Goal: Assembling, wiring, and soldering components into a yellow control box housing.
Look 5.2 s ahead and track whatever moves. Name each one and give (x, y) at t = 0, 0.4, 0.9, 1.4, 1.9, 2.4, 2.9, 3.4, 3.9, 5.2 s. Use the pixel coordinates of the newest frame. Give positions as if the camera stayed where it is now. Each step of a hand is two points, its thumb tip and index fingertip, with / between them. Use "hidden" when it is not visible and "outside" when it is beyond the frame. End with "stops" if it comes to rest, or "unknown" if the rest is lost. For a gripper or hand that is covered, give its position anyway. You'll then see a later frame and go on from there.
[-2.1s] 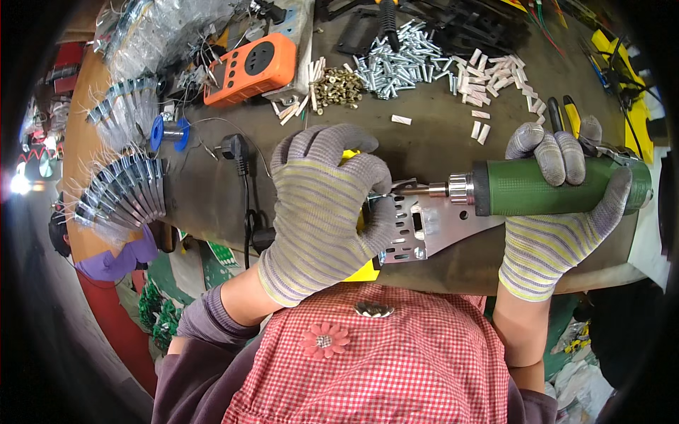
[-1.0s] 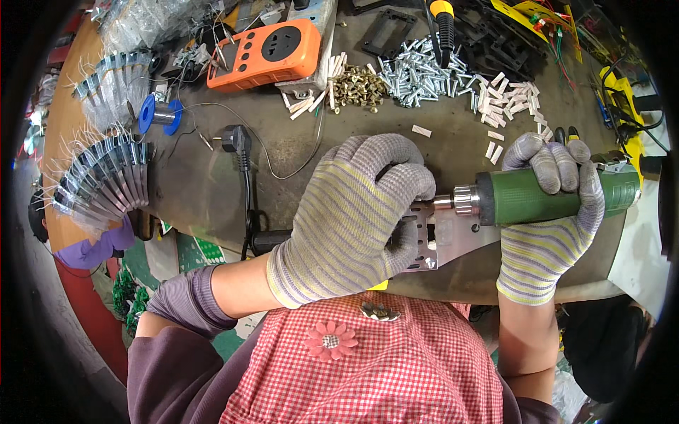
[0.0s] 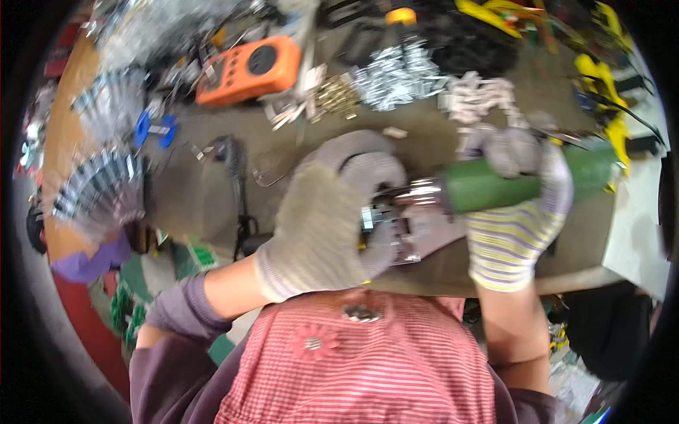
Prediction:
green electric screwdriver: (520, 184) (604, 184) (582, 194) stops
yellow housing with metal plate, handle and cord: (355, 223) (331, 211) (122, 180) (267, 239) (264, 259) (264, 259) (262, 241) (267, 240) (278, 237) (275, 250)
left hand: (376, 224)/(389, 180) (419, 255)/(423, 185) unknown
right hand: (555, 146)/(535, 176) (599, 197)/(629, 162) (372, 313)/(352, 193) (520, 222)/(519, 203) (337, 214)/(318, 196) (292, 173)/(295, 158) (282, 174)/(287, 164) (289, 165)/(294, 158) (292, 175)/(297, 165) (251, 185)/(266, 176)

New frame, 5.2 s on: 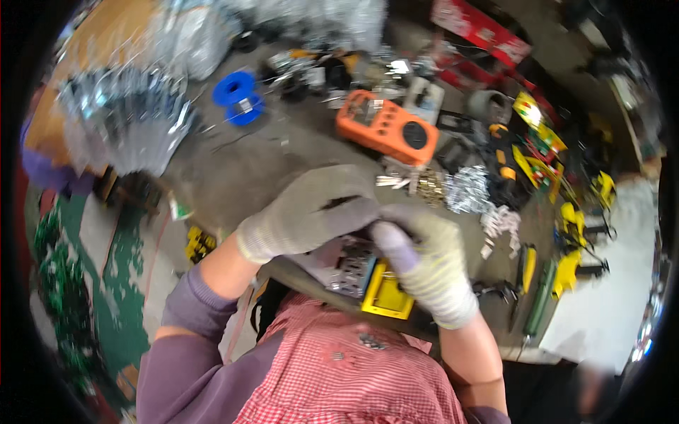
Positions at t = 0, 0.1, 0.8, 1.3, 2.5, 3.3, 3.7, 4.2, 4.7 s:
yellow housing with metal plate, handle and cord: (390, 288) (394, 287) (391, 271) (401, 265) stops
yellow cover plate with indicator lights and wires: (525, 166) (525, 166) (521, 163) (533, 238) (350, 352) (330, 340) (324, 333) (325, 354) (324, 337)
left hand: (370, 222)/(363, 211) (362, 204)/(354, 198) (362, 306)/(390, 270) (419, 318)/(446, 228) (364, 366)/(381, 335) (357, 337)/(354, 333) (352, 330)/(352, 322) (345, 319)/(337, 337) (366, 334)/(358, 325)
right hand: (380, 229)/(382, 225) (371, 230)/(370, 225) (534, 165)/(539, 164) (555, 238)/(555, 233) (383, 361)/(382, 357) (371, 337)/(376, 325) (380, 328)/(389, 327) (382, 330)/(392, 325) (385, 330)/(397, 325)

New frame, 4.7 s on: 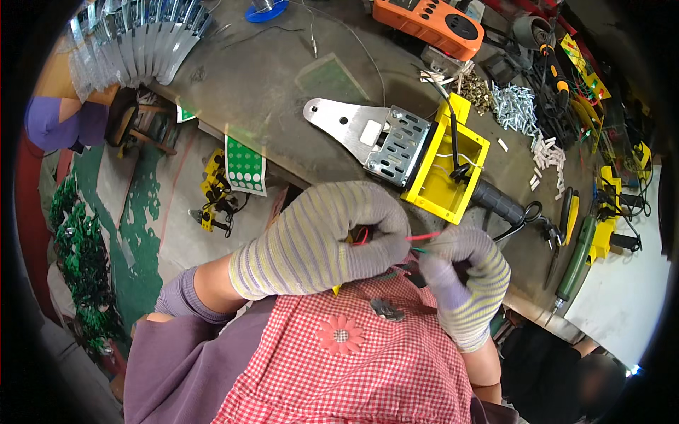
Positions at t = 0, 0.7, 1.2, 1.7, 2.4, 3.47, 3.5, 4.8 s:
yellow housing with metal plate, handle and cord: (447, 172) (447, 172) (447, 172) (444, 168) (450, 166) (466, 159) stops
yellow cover plate with indicator lights and wires: (345, 260) (346, 258) (348, 252) (350, 245) (369, 206) hidden hidden (394, 215)
left hand: (399, 257)/(390, 245) (397, 256)/(388, 240) (396, 277)/(405, 234) (387, 213)/(382, 210) (411, 163)/(396, 157) (444, 205)/(442, 190) (444, 204)/(442, 189) (450, 168)/(442, 161)
right hand: (424, 255)/(440, 249) (422, 242)/(428, 231) (433, 240)/(447, 235) (449, 184)/(454, 166) (456, 150)/(464, 142) (471, 212)/(483, 197) (473, 210)/(484, 196) (476, 194)/(489, 183)

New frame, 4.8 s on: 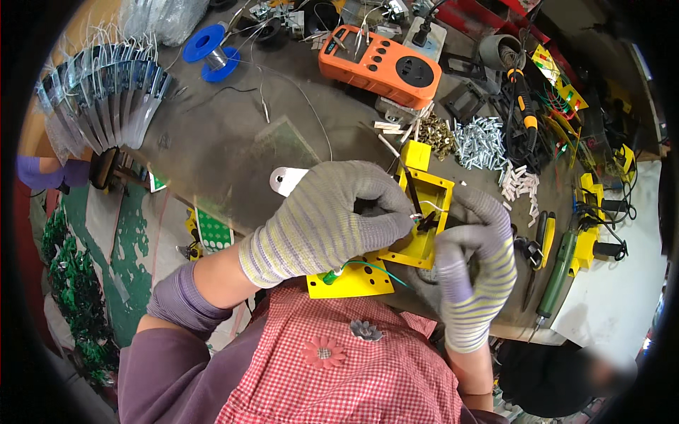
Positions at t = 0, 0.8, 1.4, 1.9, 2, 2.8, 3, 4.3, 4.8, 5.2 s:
yellow housing with metal plate, handle and cord: (418, 217) (416, 217) (425, 209) (428, 206) (428, 205) (428, 204) (425, 218) (426, 210) (418, 214) (412, 218)
yellow cover plate with indicator lights and wires: (350, 279) (349, 269) (342, 260) (333, 261) (331, 263) (337, 266) (348, 270) (370, 283) (374, 277) (377, 278)
left hand: (403, 229)/(397, 221) (410, 221)/(402, 212) (412, 213)/(404, 206) (416, 216)/(404, 207) (414, 216)/(404, 208) (414, 220)/(403, 211) (414, 232)/(403, 222) (404, 247)/(402, 234) (390, 252)/(389, 235) (398, 243)/(386, 233)
right hand: (431, 252)/(444, 240) (438, 234)/(453, 227) (370, 263)/(370, 228) (356, 264)/(365, 247) (352, 264)/(359, 243) (366, 265)/(364, 239) (434, 250)/(437, 236) (426, 270)/(429, 267) (417, 248)/(432, 248) (499, 197)/(502, 199)

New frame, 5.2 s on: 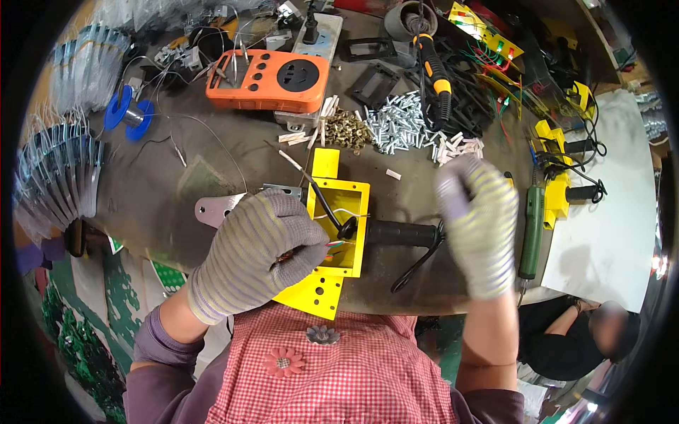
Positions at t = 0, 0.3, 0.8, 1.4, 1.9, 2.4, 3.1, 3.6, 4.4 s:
yellow housing with metal plate, handle and cord: (337, 226) (347, 226) (353, 223) (352, 218) (354, 215) (352, 219) (344, 228) stops
yellow cover plate with indicator lights and wires: (313, 293) (317, 295) (319, 298) (316, 299) (319, 300) (319, 299) (316, 294) (298, 288) (314, 297)
short white insulating sleeve: hidden hidden (373, 229) (341, 238) (344, 245) (348, 247) (340, 251) (340, 267) (340, 267)
left hand: (325, 254)/(314, 245) (328, 254)/(325, 243) (331, 258)/(328, 240) (335, 259)/(331, 241) (337, 264)/(332, 242) (330, 265)/(326, 238) (297, 293)/(298, 257) (283, 253)/(278, 245) (309, 236)/(303, 224)
right hand: (439, 178)/(445, 179) (465, 187)/(466, 176) (388, 236)/(387, 219) (365, 244)/(366, 226) (368, 251)/(365, 232) (363, 256)/(358, 225) (374, 236)/(379, 211) (374, 247)/(377, 232) (357, 220)/(357, 212)

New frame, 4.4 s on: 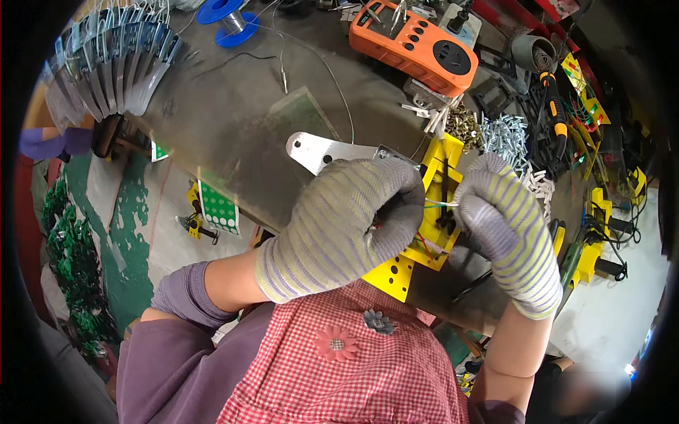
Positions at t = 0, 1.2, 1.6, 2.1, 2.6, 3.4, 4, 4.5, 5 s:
yellow housing with metal plate, handle and cord: (437, 215) (446, 201) (444, 198) (446, 193) (450, 200) (447, 207) (447, 207) (453, 199) (449, 201)
left hand: (406, 212)/(405, 199) (427, 240)/(443, 209) (431, 234)/(440, 208) (431, 216)/(426, 207) (429, 214)/(428, 199) (433, 220)/(431, 206) (431, 219)/(428, 205) (431, 231)/(424, 218) (428, 222)/(428, 202)
right hand: (459, 213)/(459, 206) (457, 220)/(460, 217) (461, 213)/(459, 213) (438, 123)/(450, 109) (488, 185)/(493, 171) (465, 215)/(474, 202) (462, 206)/(470, 196) (462, 218)/(463, 211) (455, 223)/(461, 218)

